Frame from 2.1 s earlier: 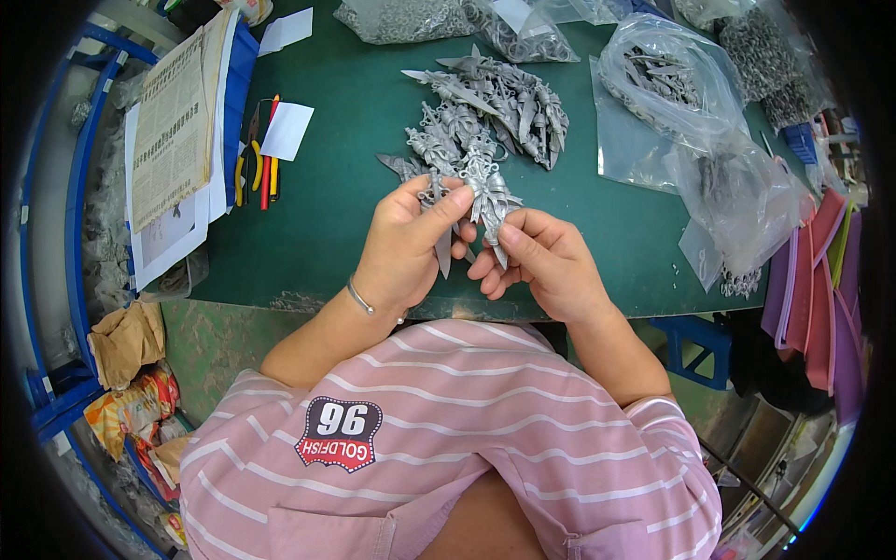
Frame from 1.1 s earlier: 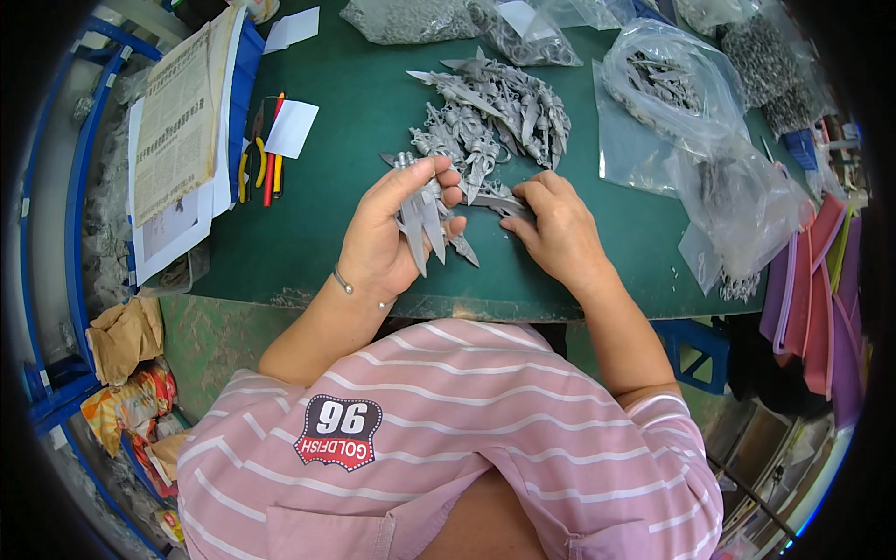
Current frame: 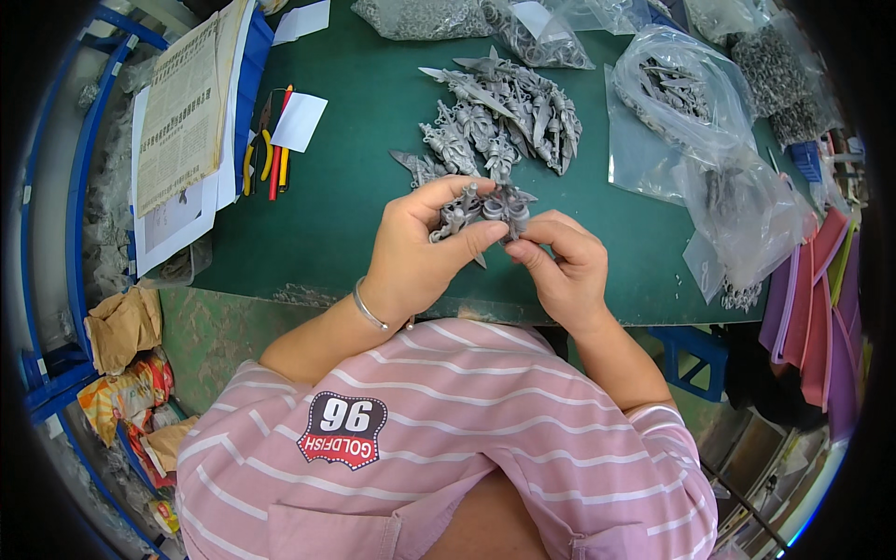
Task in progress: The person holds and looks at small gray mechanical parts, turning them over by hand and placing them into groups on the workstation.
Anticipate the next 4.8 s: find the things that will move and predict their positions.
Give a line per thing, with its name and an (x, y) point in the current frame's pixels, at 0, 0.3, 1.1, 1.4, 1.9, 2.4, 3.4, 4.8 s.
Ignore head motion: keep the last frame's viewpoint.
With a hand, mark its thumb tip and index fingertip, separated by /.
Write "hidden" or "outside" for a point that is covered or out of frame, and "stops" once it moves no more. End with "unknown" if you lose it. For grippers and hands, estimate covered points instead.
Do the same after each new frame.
bunch of gray dagger-shaped parts: (459, 214) (462, 249) (454, 210) (437, 216) (428, 215) (432, 212) (439, 215) (442, 237)
gray dagger-shaped part: (507, 207) (520, 238) (529, 193) (510, 204) (516, 187) (452, 212) hidden hidden
gray dagger-shaped part: hidden hidden hidden hidden hidden hidden (500, 198) (519, 229)
left hand: (498, 230)/(493, 195) (509, 251)/(509, 221) (496, 225)/(490, 191) (469, 188)/(479, 176) (454, 189)/(462, 177) (424, 169)/(444, 157) (474, 205)/(459, 180) (496, 243)/(480, 219)
right hand: (510, 248)/(515, 238) (517, 242)/(518, 229) (544, 230)/(530, 217) (538, 219)/(544, 197) (549, 219)/(555, 180) (523, 215)/(527, 203) (505, 238)/(519, 229) (516, 240)/(524, 223)

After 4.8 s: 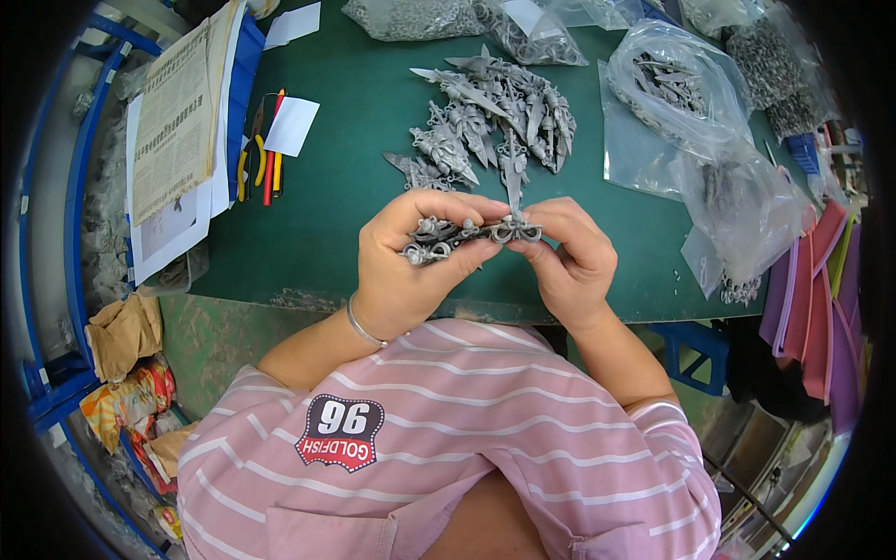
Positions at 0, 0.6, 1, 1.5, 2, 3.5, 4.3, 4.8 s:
bunch of gray dagger-shaped parts: (435, 239) (441, 224) (440, 228) (446, 217) (663, 96) hidden hidden hidden
gray dagger-shaped part: (514, 230) (517, 193) (510, 205) (465, 220) hidden hidden hidden hidden
gray dagger-shaped part: hidden hidden hidden hidden (554, 199) (546, 227) (449, 203) (467, 206)
left hand: (490, 244)/(474, 221) (465, 210)/(454, 190) (447, 191)/(450, 186) (435, 179)/(457, 171) (670, 49)/(669, 60) (508, 229)/(520, 216) (400, 148)/(472, 139) (443, 177)/(486, 171)
right hand: (511, 241)/(518, 223) (527, 224)/(537, 205) (522, 232)/(543, 214) (505, 200)/(536, 180) (570, 225)/(573, 202) (564, 219)/(562, 211) (528, 239)/(522, 236) (492, 239)/(494, 221)

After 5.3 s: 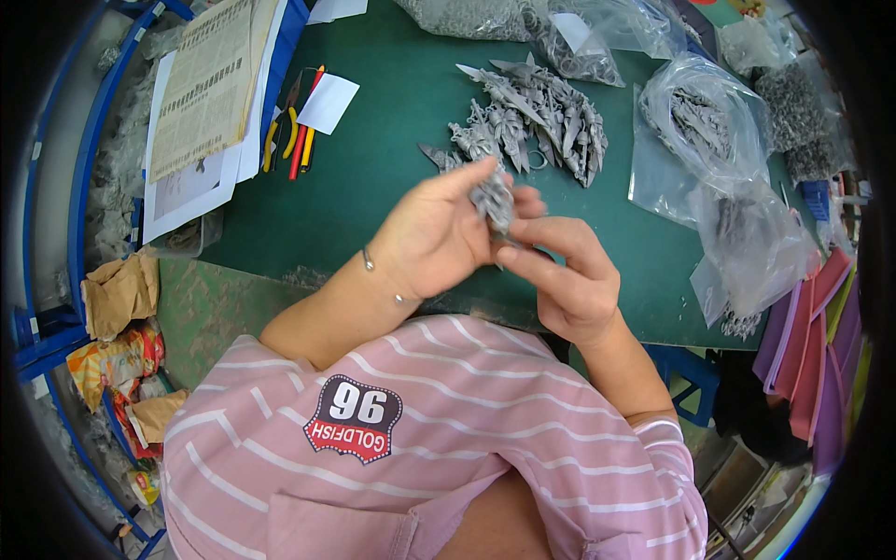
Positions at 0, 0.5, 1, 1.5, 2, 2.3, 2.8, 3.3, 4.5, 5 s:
gray dagger-shaped part: (493, 200) (408, 201) (464, 217) (465, 230) (466, 242) (451, 211) hidden hidden hidden hidden
gray dagger-shaped part: hidden (493, 229) (520, 207) (532, 228) (532, 236) (517, 212) (415, 199) hidden hidden hidden
bunch of gray dagger-shaped parts: hidden hidden hidden hidden hidden hidden (407, 197) (410, 200) (451, 221) (446, 195)
gray dagger-shaped part: hidden hidden hidden hidden hidden hidden (476, 203) (483, 204) (531, 242) (515, 209)
left hand: (474, 156)/(511, 171) (427, 159)/(438, 163) (501, 211)/(501, 202) (508, 241)/(506, 213) (516, 243)/(512, 219) (489, 189)/(488, 185) (407, 148)/(428, 160) (435, 176)/(434, 172) (502, 234)/(495, 223) (485, 206)/(481, 196)
right hand: (539, 241)/(524, 234) (506, 247)/(520, 227) (505, 270)/(515, 259) (515, 259)/(526, 244) (525, 251)/(530, 238) (542, 246)/(518, 239) (518, 217)/(521, 204) (503, 228)/(517, 218) (534, 245)/(530, 227) (560, 220)/(563, 197)

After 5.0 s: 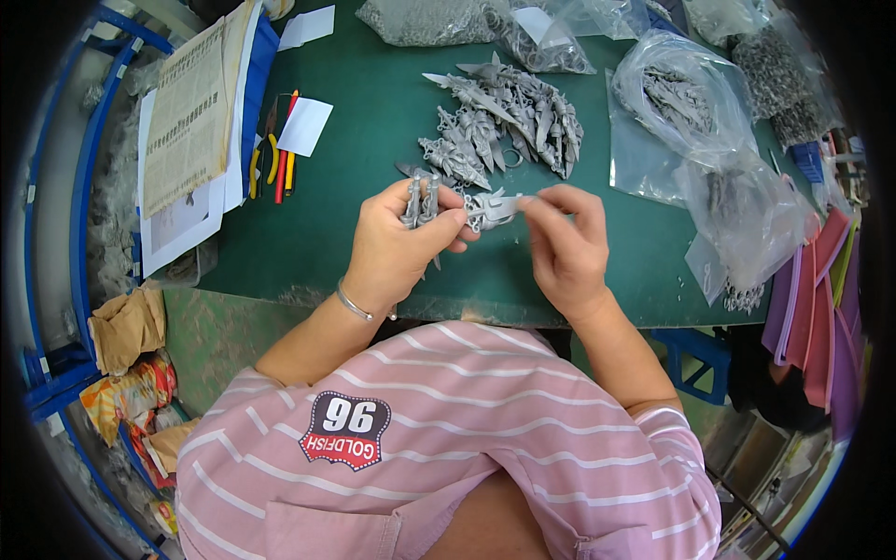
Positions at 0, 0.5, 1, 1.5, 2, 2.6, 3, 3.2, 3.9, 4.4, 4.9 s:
bunch of gray dagger-shaped parts: (421, 204) (430, 233) (387, 202) (417, 215) (428, 224) (420, 213) (434, 224) (422, 217) (415, 205) (409, 202) (428, 208)
gray dagger-shaped part: (490, 210) (481, 189) (398, 187) hidden hidden hidden hidden hidden hidden hidden hidden
gray dagger-shaped part: hidden hidden (460, 174) (495, 218) (500, 235) (506, 216) (482, 186) (434, 208) hidden hidden hidden
gray dagger-shaped part: hidden hidden hidden hidden hidden hidden hidden hidden hidden (489, 178) (511, 230)
gray dagger-shaped part: hidden hidden hidden (461, 189) (461, 189) (461, 189) (461, 189) (461, 189) (534, 206) (449, 221) hidden
left hand: (460, 211)/(456, 201) (419, 177)/(457, 192) (411, 195)/(400, 172) (462, 235)/(435, 191) (475, 246)/(449, 195) (462, 225)/(437, 177) (446, 202)/(451, 185) (429, 193)/(442, 185) (415, 179)/(425, 174) (430, 200)/(420, 178) (468, 221)/(443, 177)
right hand: (539, 216)/(537, 193) (507, 231)/(509, 219) (474, 197)/(492, 189) (499, 234)/(499, 220) (509, 232)/(509, 218) (556, 198)/(553, 178) (523, 215)/(533, 196) (481, 248)/(485, 230) (532, 199)/(535, 180) (497, 209)/(507, 192) (502, 235)/(499, 219)

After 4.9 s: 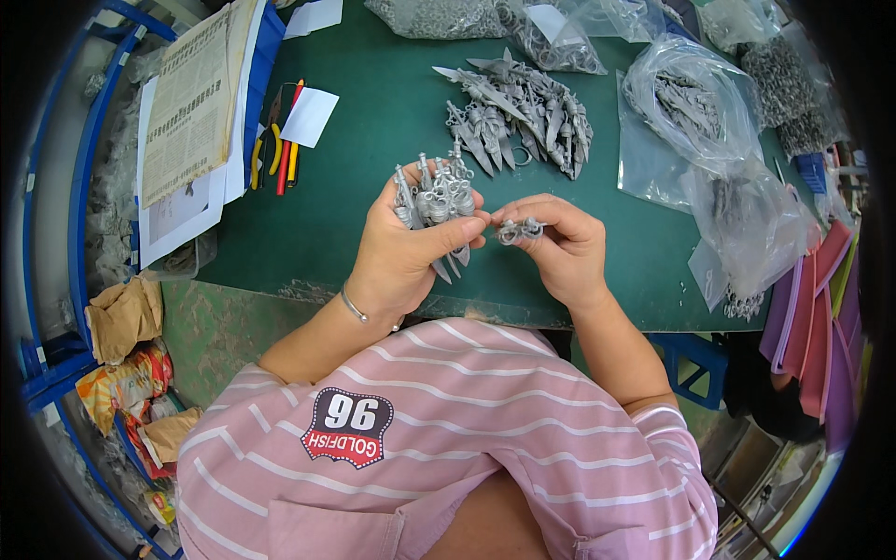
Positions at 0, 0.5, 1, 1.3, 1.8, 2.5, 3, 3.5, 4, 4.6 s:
bunch of gray dagger-shaped parts: (435, 204) (430, 203) (422, 204) (419, 200) (424, 200) (392, 191) (425, 208) (439, 214) (433, 213) (454, 195)
gray dagger-shaped part: (519, 230) (497, 210) (489, 206) (493, 202) (436, 192) hidden hidden hidden hidden hidden
gray dagger-shaped part: hidden hidden hidden hidden hidden (488, 238) (512, 202) (524, 222) (552, 210) (525, 187)
left hand: (477, 219)/(452, 173) (463, 199)/(445, 174) (446, 192)/(437, 171) (441, 192)/(433, 164) (419, 180)/(442, 170) (396, 181)/(406, 161) (439, 205)/(445, 174) (455, 220)/(465, 183) (446, 215)/(457, 184) (472, 197)/(465, 170)
right hand: (510, 234)/(507, 218) (530, 220)/(527, 205) (551, 213)/(523, 208) (578, 196)/(531, 201) (488, 241)/(485, 222) (505, 238)/(501, 214) (520, 221)/(520, 200) (530, 226)/(531, 202) (554, 222)/(521, 179) (522, 221)/(523, 154)

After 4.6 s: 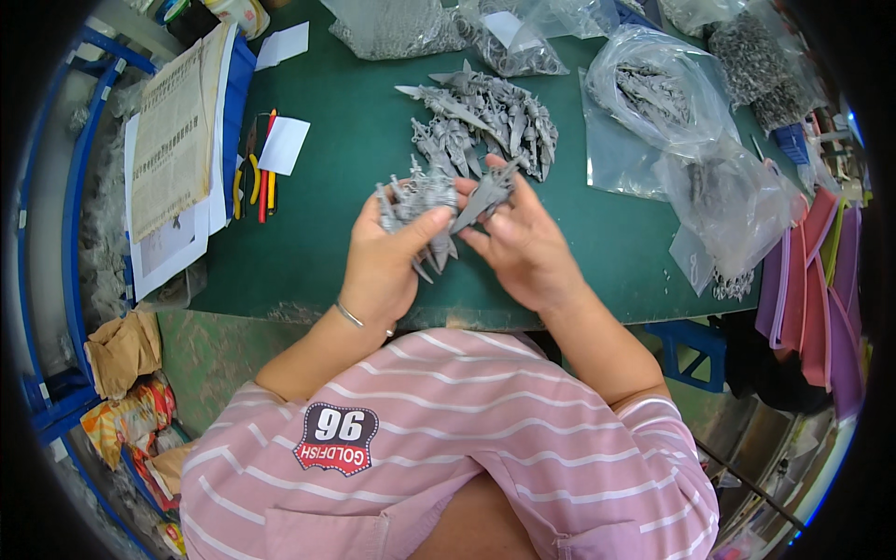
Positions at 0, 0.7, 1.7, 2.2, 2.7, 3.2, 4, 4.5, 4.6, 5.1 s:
bunch of gray dagger-shaped parts: (421, 210) (671, 87) hidden hidden hidden hidden hidden hidden hidden hidden
pile of gray dagger-shaped parts: (484, 123) (484, 123) (479, 135) (478, 168) (475, 182) stops
gray dagger-shaped part: hidden hidden hidden hidden hidden (534, 243) (506, 241) hidden hidden hidden
left hand: (437, 210)/(431, 184) (451, 222)/(449, 180) (485, 129)/(473, 110) (469, 198)/(464, 174) (526, 151)/(518, 131) (514, 265)/(516, 231) (489, 243)/(498, 219) (487, 222)/(494, 202) (472, 206)/(480, 185) (473, 201)/(476, 166)
right hand: (487, 228)/(486, 163) (696, 64)/(679, 63) (525, 151)/(528, 134) (563, 222)/(565, 214) (547, 182)/(558, 165) (510, 250)/(529, 236) (530, 258)/(534, 221) (767, 227)/(764, 220) (779, 206)/(788, 205) (545, 183)/(556, 179)

